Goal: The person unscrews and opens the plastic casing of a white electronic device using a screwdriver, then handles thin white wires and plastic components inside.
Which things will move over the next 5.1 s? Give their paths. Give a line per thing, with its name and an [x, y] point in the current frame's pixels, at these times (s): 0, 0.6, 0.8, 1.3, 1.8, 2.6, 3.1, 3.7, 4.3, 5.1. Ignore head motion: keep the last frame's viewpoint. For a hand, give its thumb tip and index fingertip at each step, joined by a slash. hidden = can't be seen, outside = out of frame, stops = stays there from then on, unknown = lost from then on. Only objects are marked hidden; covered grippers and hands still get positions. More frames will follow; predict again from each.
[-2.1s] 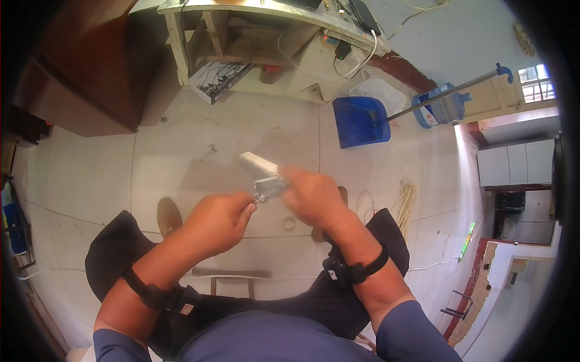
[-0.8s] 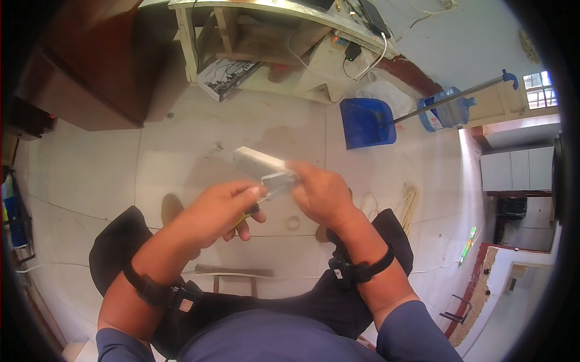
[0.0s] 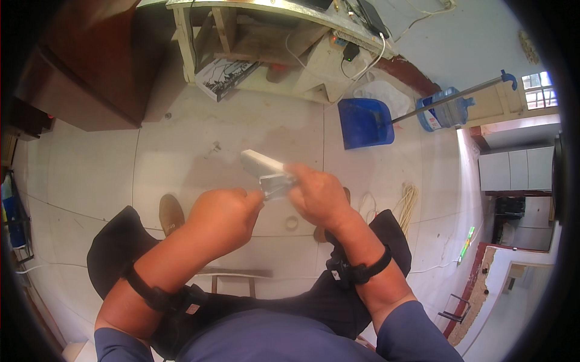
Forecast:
white power strip with hinged terminal cover: [269, 172] [273, 140] [257, 138] [239, 140] [227, 132] [227, 135] [230, 137] [233, 136] stops
yellow and black screwdriver: [230, 182] [223, 153] [218, 150] [210, 147] [197, 137] [197, 139] [202, 142] [204, 142] stops
left hand: [255, 207]/[256, 198] [232, 160]/[234, 161] [226, 152]/[230, 157] [227, 134]/[232, 145] [216, 125]/[217, 138] [216, 128]/[221, 137] [222, 131]/[226, 140] [227, 131]/[226, 140] [228, 132]/[228, 140] [233, 134]/[230, 132]
right hand: [294, 185]/[291, 168] [312, 159]/[300, 147] [301, 161]/[286, 146] [280, 184]/[270, 153] [280, 181]/[263, 163] [278, 184]/[262, 165] [274, 188]/[266, 155] [275, 186]/[261, 156] [278, 187]/[259, 159] [269, 194]/[256, 180]

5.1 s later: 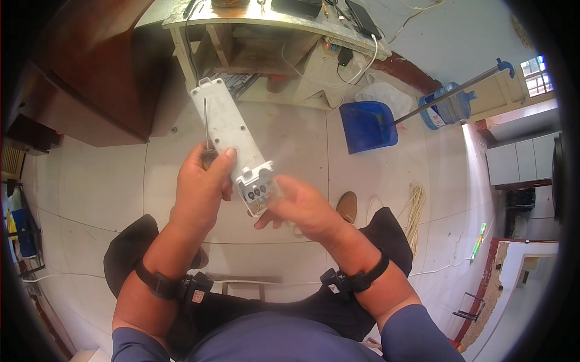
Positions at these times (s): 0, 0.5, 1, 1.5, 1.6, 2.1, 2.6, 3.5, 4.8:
white power strip with hinged terminal cover: [235, 145] [235, 147] [240, 151] [240, 150] [241, 151] [264, 141] [263, 145] [266, 137] [303, 110]
yellow and black screwdriver: [208, 156] [209, 154] [214, 155] [215, 153] [215, 154] [240, 187] [255, 195] [267, 194] [255, 183]
white electrical cord: hidden hidden [279, 221] [277, 219] [277, 219] [278, 209] [278, 209] [275, 209] [278, 171]
left hand: [232, 146]/[230, 145] [231, 146]/[231, 146] [235, 151]/[237, 149] [234, 149]/[237, 149] [234, 149]/[238, 150] [251, 183]/[247, 176] [258, 192]/[259, 185] [261, 196]/[265, 185] [276, 175]/[272, 178]
right hand: [269, 200]/[257, 187] [269, 202]/[257, 190] [274, 192]/[256, 192] [277, 196]/[256, 193] [278, 196]/[256, 193] [282, 177]/[263, 179] [279, 179]/[266, 184] [275, 179]/[263, 181] [298, 161]/[284, 147]

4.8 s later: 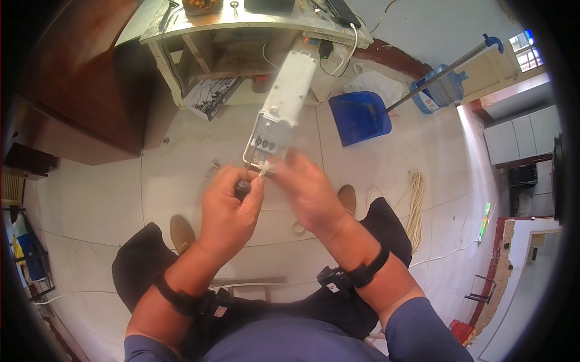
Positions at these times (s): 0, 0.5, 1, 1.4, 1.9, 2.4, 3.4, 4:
white power strip with hinged terminal cover: [282, 109] [291, 109] [292, 108] [285, 114] [286, 116] [274, 123] [266, 126] [268, 123]
yellow and black screwdriver: [242, 187] [241, 184] [246, 186] [249, 190] [250, 190] hidden hidden [218, 168]
white electrical cord: [263, 173] [265, 173] [267, 179] [271, 183] [275, 187] [279, 191] [273, 195] [341, 200]
left hand: [261, 177]/[258, 181] [264, 175]/[261, 179] [268, 177]/[266, 182] [272, 181]/[269, 185] [262, 184]/[255, 178] unknown
right hand: [281, 161]/[267, 148] [283, 161]/[269, 147] [280, 167]/[270, 148] [277, 169]/[271, 155] [284, 169]/[280, 162] [276, 168]/[272, 159] [272, 169]/[266, 161] [277, 173]/[261, 162]

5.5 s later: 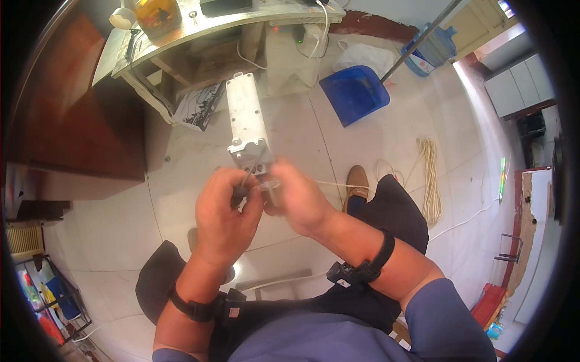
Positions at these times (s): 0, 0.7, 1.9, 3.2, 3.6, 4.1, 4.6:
white power strip with hinged terminal cover: [247, 127] [244, 125] [234, 119] [228, 119] [231, 124] [234, 137] [235, 148]
yellow and black screwdriver: [239, 193] [233, 208] [222, 207] [222, 202] [224, 201] [219, 201] [219, 200]
white electrical cord: [331, 184] [267, 202] [260, 201] stops
left hand: [251, 186]/[246, 179] [243, 196]/[240, 189] [239, 196]/[233, 189] [238, 196]/[230, 189] [240, 193]/[234, 187] stops
right hand: [274, 161]/[261, 172] [266, 165]/[252, 163] [256, 176]/[247, 157] [249, 185]/[243, 158] [250, 181]/[245, 159] [253, 172]/[241, 160] [253, 167]/[241, 167]

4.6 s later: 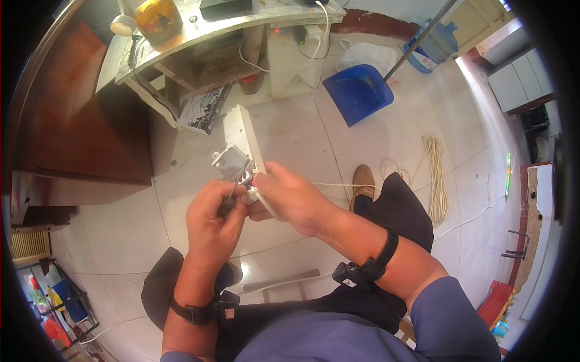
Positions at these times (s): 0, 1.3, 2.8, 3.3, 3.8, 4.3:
white power strip with hinged terminal cover: [242, 152] [224, 174] [243, 173] [241, 174] [238, 171] [236, 173]
yellow and black screwdriver: [227, 204] [213, 206] [192, 204] [175, 201] [181, 206] [181, 201]
white electrical cord: [266, 205] [351, 185] [337, 187] [337, 189] [334, 190] [331, 191]
left hand: [243, 195]/[241, 190] [224, 207]/[229, 198] [191, 216]/[193, 183] [179, 207]/[167, 188] [174, 196]/[168, 192] [171, 185]/[170, 191]
right hand: [260, 171]/[248, 170] [241, 198]/[235, 163] [260, 185]/[256, 161] [264, 187]/[259, 161] [264, 196]/[259, 162] [261, 200]/[257, 162]

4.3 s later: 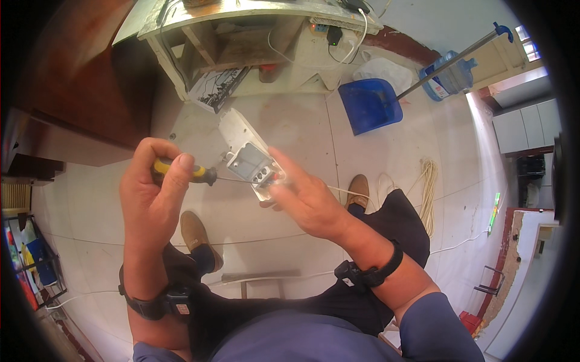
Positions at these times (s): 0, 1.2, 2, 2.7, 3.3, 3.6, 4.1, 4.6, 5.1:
white power strip with hinged terminal cover: [250, 155] [250, 156] [247, 166] [248, 176] [252, 183] stops
yellow and black screwdriver: [191, 173] [195, 172] [206, 166] [204, 156] [205, 156] [205, 154] [207, 155] stops
left hand: [183, 152]/[180, 159] [188, 150]/[182, 160] [207, 170]/[193, 129] [206, 160]/[187, 120] [200, 151]/[185, 119] [191, 145]/[188, 112] [182, 147]/[186, 116] [174, 150]/[183, 122] [181, 151]/[187, 119]
right hand: [273, 188]/[273, 148] [273, 189]/[272, 152] [271, 192]/[269, 157] [271, 202]/[264, 165] [261, 216]/[267, 169] stops

